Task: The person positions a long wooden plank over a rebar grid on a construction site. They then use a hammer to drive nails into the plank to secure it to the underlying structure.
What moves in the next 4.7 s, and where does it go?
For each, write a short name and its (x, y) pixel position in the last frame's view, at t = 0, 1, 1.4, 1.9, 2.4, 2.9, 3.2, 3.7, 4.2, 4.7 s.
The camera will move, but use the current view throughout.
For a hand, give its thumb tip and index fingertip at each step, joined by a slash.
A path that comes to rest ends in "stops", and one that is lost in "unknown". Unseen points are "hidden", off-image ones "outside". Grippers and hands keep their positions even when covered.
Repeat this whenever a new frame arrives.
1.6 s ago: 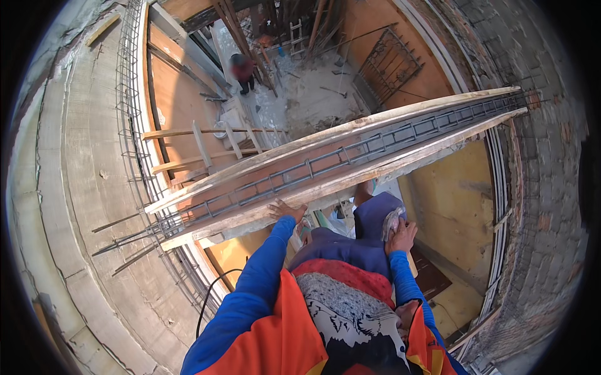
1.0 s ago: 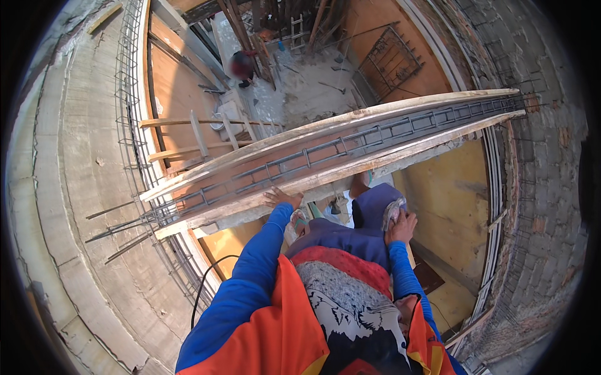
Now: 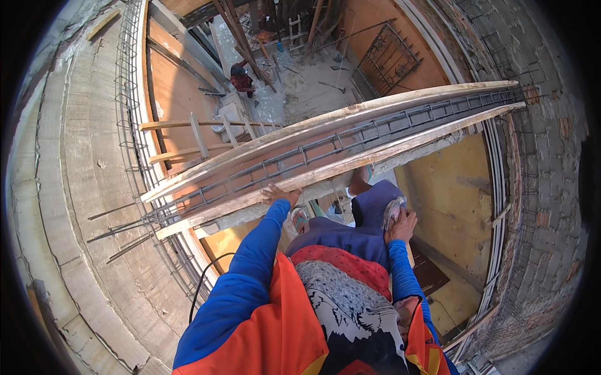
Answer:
claw hammer with wooden handle: (394, 217) (392, 222) (392, 227) (391, 223) (391, 223) (391, 225) (390, 225) (385, 227) stops
right hand: (393, 221)/(401, 208) (391, 223)/(398, 211) (389, 227)/(397, 215) (389, 224)/(396, 213) (389, 226)/(396, 215) (387, 226)/(396, 215) (387, 229)/(396, 218) (383, 231)/(392, 221) stops

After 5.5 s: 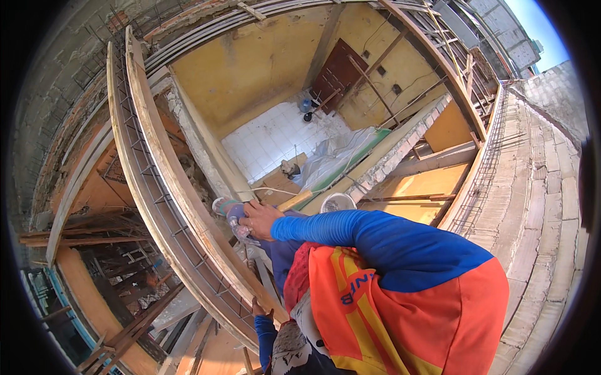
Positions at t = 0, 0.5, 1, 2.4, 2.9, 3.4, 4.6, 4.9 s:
claw hammer with wooden handle: (255, 225) (255, 222) (255, 223) (261, 226) (252, 218) (243, 211) (269, 187) (266, 187)
left hand: (253, 297)/(256, 297) (256, 297)/(254, 299) (257, 297)/(261, 297) (263, 294)/(256, 303) (266, 283)/(261, 290) (266, 289)/(264, 295) (257, 296)/(247, 305) (230, 284)/(218, 293)
right hand: (254, 232)/(244, 223) (252, 231)/(243, 221) (252, 234)/(242, 223) (255, 231)/(245, 225) (257, 218)/(243, 214) (251, 212)/(236, 209) (268, 190)/(256, 186) (240, 199)/(243, 196)

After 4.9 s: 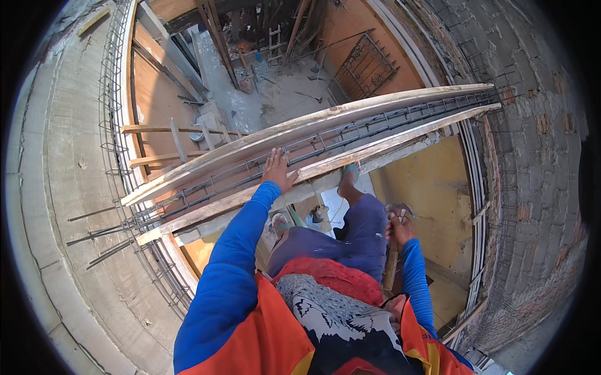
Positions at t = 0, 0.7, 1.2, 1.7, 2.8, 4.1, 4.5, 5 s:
claw hammer with wooden handle: (395, 239) (362, 179) (353, 179) (353, 176) (348, 175) (362, 173) stops
left hand: (299, 171)/(287, 150) (341, 111)/(325, 109) (341, 112)/(326, 111) (340, 114)/(326, 111) (344, 140)/(335, 104) (343, 144)/(336, 105) stops
right hand: (391, 214)/(389, 215) (369, 170)/(362, 172) (362, 169)/(356, 167) (360, 168)/(353, 164) (359, 164)/(352, 160) (363, 163)/(356, 158) stops

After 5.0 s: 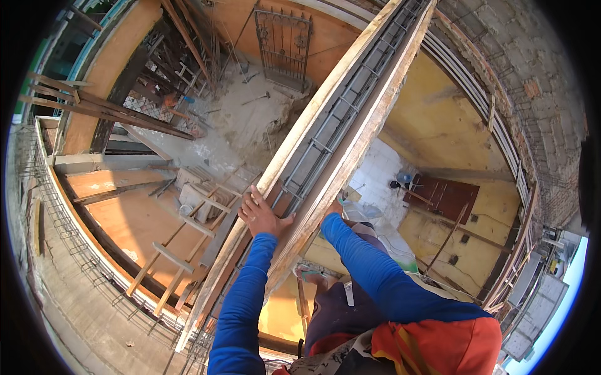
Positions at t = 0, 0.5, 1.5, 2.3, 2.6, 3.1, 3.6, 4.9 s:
claw hammer with wooden handle: (336, 203) (334, 204) (336, 205) (336, 204) (345, 222) (328, 216) (322, 221) (331, 202)
right hand: (333, 191)/(322, 186) (332, 192)/(322, 188) (333, 189)/(322, 184) (336, 193)/(334, 199) (355, 200)/(347, 203) (334, 200)/(333, 205) (323, 201)/(332, 198) (312, 203)/(317, 203)

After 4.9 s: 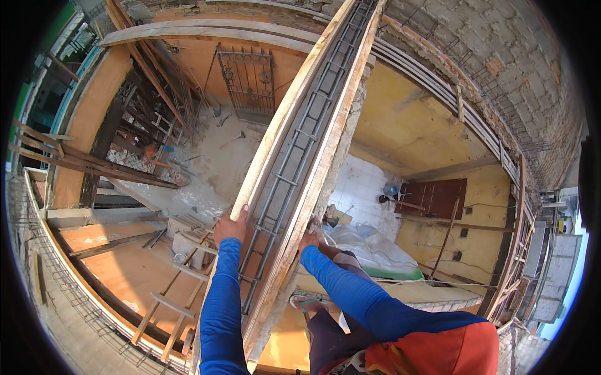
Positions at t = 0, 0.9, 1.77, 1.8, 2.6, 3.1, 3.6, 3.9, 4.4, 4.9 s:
claw hammer with wooden handle: (313, 230) (312, 230) (314, 228) (313, 229) (310, 244) (314, 249) (355, 219) (395, 214) (385, 222) (368, 218)
left hand: (246, 208)/(231, 215) (247, 209)/(227, 213) (247, 208)/(228, 213) (247, 208)/(229, 213) (248, 207)/(227, 211) (248, 206)/(231, 212) (238, 322)/(222, 319) (271, 363)/(265, 364) (271, 358)/(271, 354) (287, 366)/(288, 363)
right hand: (294, 234)/(300, 234) (306, 229)/(304, 229) (305, 230)/(303, 230) (303, 230)/(301, 231) (308, 229)/(304, 226) (309, 222)/(307, 223) (353, 196)/(352, 203) (381, 193)/(383, 199) (377, 225)/(384, 219) (361, 229)/(371, 216)

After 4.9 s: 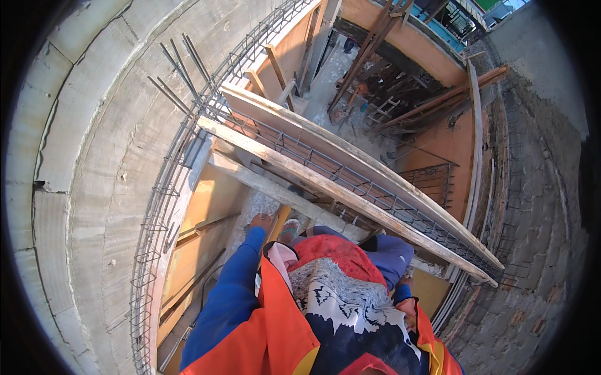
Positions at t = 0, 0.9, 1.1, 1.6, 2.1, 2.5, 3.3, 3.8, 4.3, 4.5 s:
claw hammer with wooden handle: (408, 276) (401, 278) (400, 279) (393, 288) (388, 295) (386, 295) (374, 292) (358, 296) (323, 307) (322, 305)
left hand: (271, 215)/(263, 214) (270, 211)/(264, 211) (269, 216)/(263, 215) (269, 214)/(264, 214) (279, 212)/(272, 210) (276, 212)/(271, 212) (271, 198)/(269, 199) (289, 196)/(285, 192) (325, 207)/(322, 197) (322, 206)/(321, 201)
right hand: (402, 272)/(406, 278) (395, 273)/(398, 280) (394, 274)/(397, 280) (390, 283)/(391, 290) (383, 290)/(384, 298) (382, 289)/(382, 298) (372, 289)/(372, 295) (358, 293)/(354, 298) (325, 306)/(320, 310) (322, 305)/(318, 309)

